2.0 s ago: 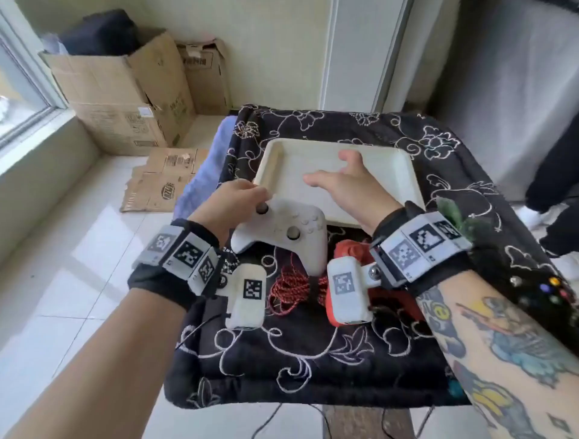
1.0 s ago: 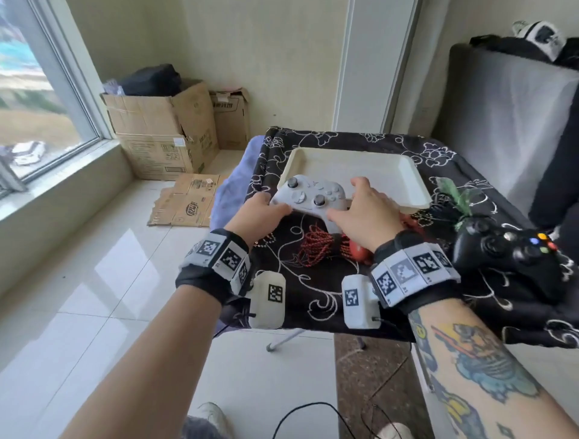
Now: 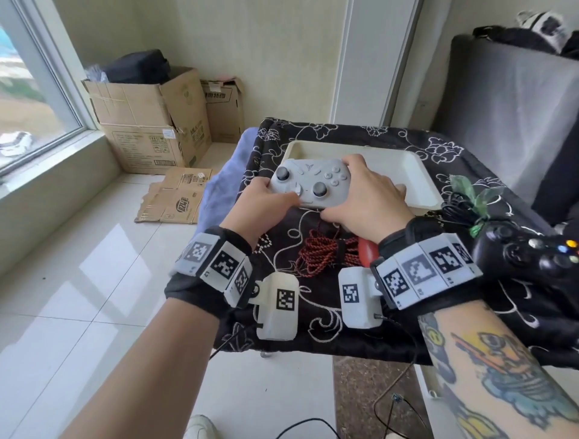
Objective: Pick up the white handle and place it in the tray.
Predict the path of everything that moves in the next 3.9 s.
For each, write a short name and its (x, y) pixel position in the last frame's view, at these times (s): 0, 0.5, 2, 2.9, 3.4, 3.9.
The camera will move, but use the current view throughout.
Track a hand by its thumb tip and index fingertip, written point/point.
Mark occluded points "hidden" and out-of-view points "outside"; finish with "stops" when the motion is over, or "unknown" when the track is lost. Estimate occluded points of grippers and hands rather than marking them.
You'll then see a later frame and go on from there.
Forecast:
white game controller: (311, 181) (316, 159) (324, 141) (326, 136) (327, 133) (327, 138)
left hand: (306, 197)/(292, 190) (306, 171)/(295, 158) (313, 142)/(306, 149) (309, 151)/(309, 143) (313, 150)/(312, 149) (329, 151)/(327, 150)
right hand: (322, 212)/(341, 171) (326, 192)/(345, 139) (330, 157)/(350, 141) (334, 152)/(346, 155) (331, 151)/(344, 150) (351, 140)/(358, 147)

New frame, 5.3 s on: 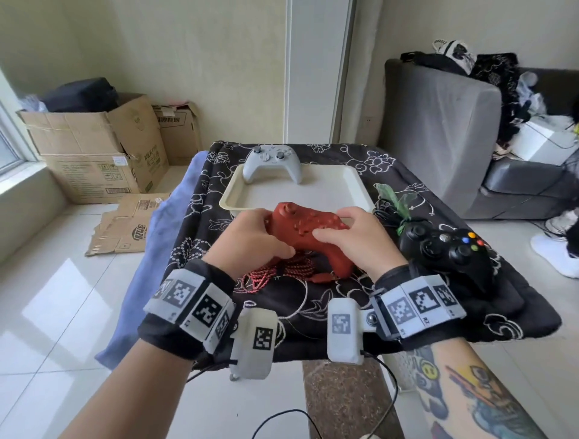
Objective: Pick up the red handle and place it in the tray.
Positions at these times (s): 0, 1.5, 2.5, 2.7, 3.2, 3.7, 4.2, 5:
red wired game controller: (308, 230) (286, 244) (278, 160) (277, 154) (272, 157) (270, 168) stops
left hand: (295, 253)/(288, 231) (265, 276)/(265, 242) (260, 179)/(262, 166) (260, 170)/(261, 158) (259, 170)/(259, 158) (262, 180)/(256, 164) (254, 168)/(251, 164) (284, 203)/(286, 198)
right hand: (313, 232)/(333, 215) (279, 256)/(295, 224) (258, 160)/(276, 156) (261, 149)/(282, 149) (262, 153)/(279, 154) (265, 178)/(293, 152) (275, 183)/(306, 157) (315, 231)/(352, 188)

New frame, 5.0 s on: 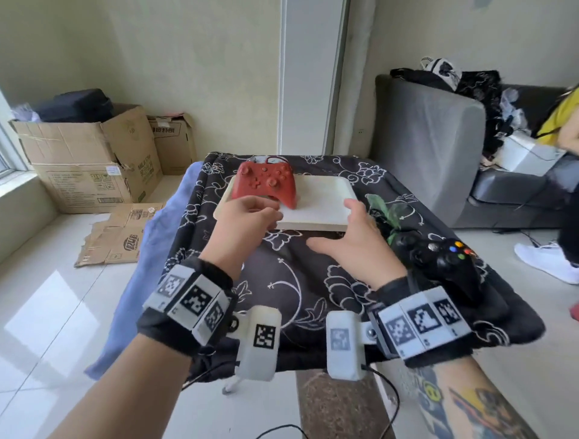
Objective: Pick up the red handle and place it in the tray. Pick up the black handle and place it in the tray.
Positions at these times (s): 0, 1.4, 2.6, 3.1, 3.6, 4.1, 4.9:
black wired game controller: (432, 256) (404, 255) (324, 250) (282, 246) (269, 251) (271, 250) (259, 175)
left hand: (278, 214)/(280, 209) (390, 293)/(373, 247) (296, 284)/(315, 247) (259, 275)/(250, 217) (246, 288)/(258, 265) (252, 280)/(251, 261) (247, 198)/(243, 187)
right hand: (308, 241)/(344, 199) (391, 249)/(413, 227) (332, 279)/(330, 230) (283, 256)/(294, 227) (270, 259)/(284, 231) (291, 277)/(293, 243) (273, 199)/(281, 180)

